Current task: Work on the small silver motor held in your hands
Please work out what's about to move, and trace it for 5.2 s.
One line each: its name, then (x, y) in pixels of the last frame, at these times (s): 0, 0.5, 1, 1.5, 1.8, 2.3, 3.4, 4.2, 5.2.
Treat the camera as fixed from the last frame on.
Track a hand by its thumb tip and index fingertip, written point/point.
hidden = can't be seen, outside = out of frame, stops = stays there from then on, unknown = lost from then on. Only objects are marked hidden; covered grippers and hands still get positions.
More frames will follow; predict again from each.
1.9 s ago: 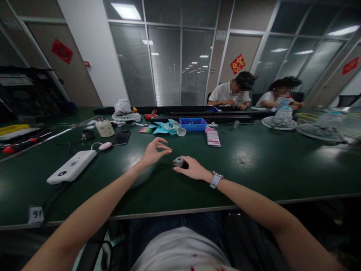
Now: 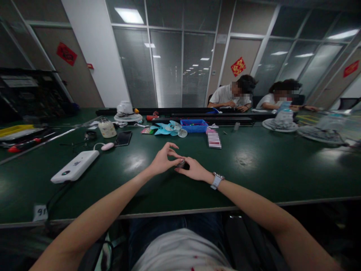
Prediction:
left hand: (183, 161)/(178, 150) (184, 160)/(177, 148) (183, 161)/(178, 147) (183, 159)/(177, 148) (183, 161)/(178, 147) (171, 150)/(165, 143) (182, 156)/(176, 150) (182, 162)/(177, 151) (184, 162)/(178, 151)

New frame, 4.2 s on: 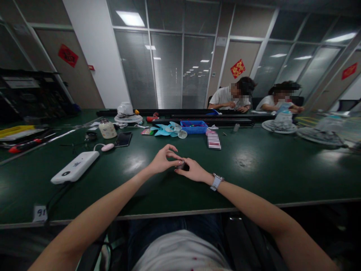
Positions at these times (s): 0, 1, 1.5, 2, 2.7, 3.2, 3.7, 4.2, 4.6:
left hand: (182, 163)/(177, 152) (183, 163)/(178, 152) (180, 154)/(172, 148) (162, 154)/(157, 152) (175, 154)/(170, 149) (182, 160)/(176, 154) stops

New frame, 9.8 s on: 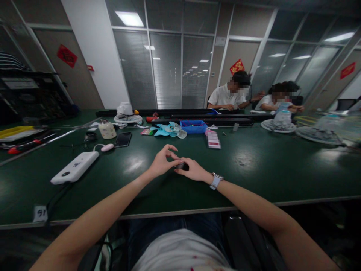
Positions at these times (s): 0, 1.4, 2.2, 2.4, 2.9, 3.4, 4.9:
left hand: (182, 162)/(177, 152) (162, 153)/(156, 150) (183, 159)/(176, 153) (182, 159)/(176, 153) (182, 162)/(180, 151) (183, 160)/(176, 151) (170, 148)/(162, 145)

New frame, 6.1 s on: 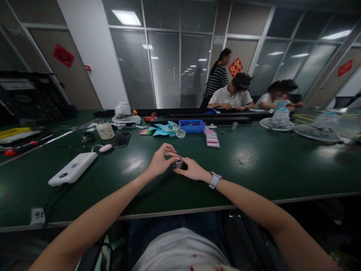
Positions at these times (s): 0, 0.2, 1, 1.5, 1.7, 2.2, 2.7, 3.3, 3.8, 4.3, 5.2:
left hand: (179, 158)/(174, 151) (179, 159)/(175, 154) (182, 160)/(178, 155) (181, 160)/(178, 154) (181, 159)/(178, 155) (181, 161)/(177, 158) (181, 161)/(177, 154) stops

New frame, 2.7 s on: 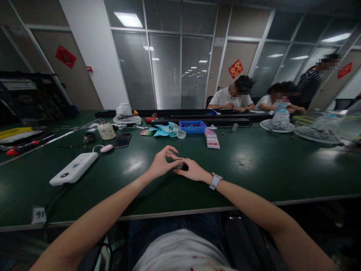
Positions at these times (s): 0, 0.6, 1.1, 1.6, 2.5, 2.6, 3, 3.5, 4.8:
left hand: (182, 162)/(177, 154) (180, 163)/(179, 154) (179, 163)/(180, 155) (179, 163)/(180, 155) (182, 161)/(178, 155) (182, 161)/(178, 155) (180, 159)/(177, 153) (170, 154)/(167, 150) (172, 152)/(166, 148)

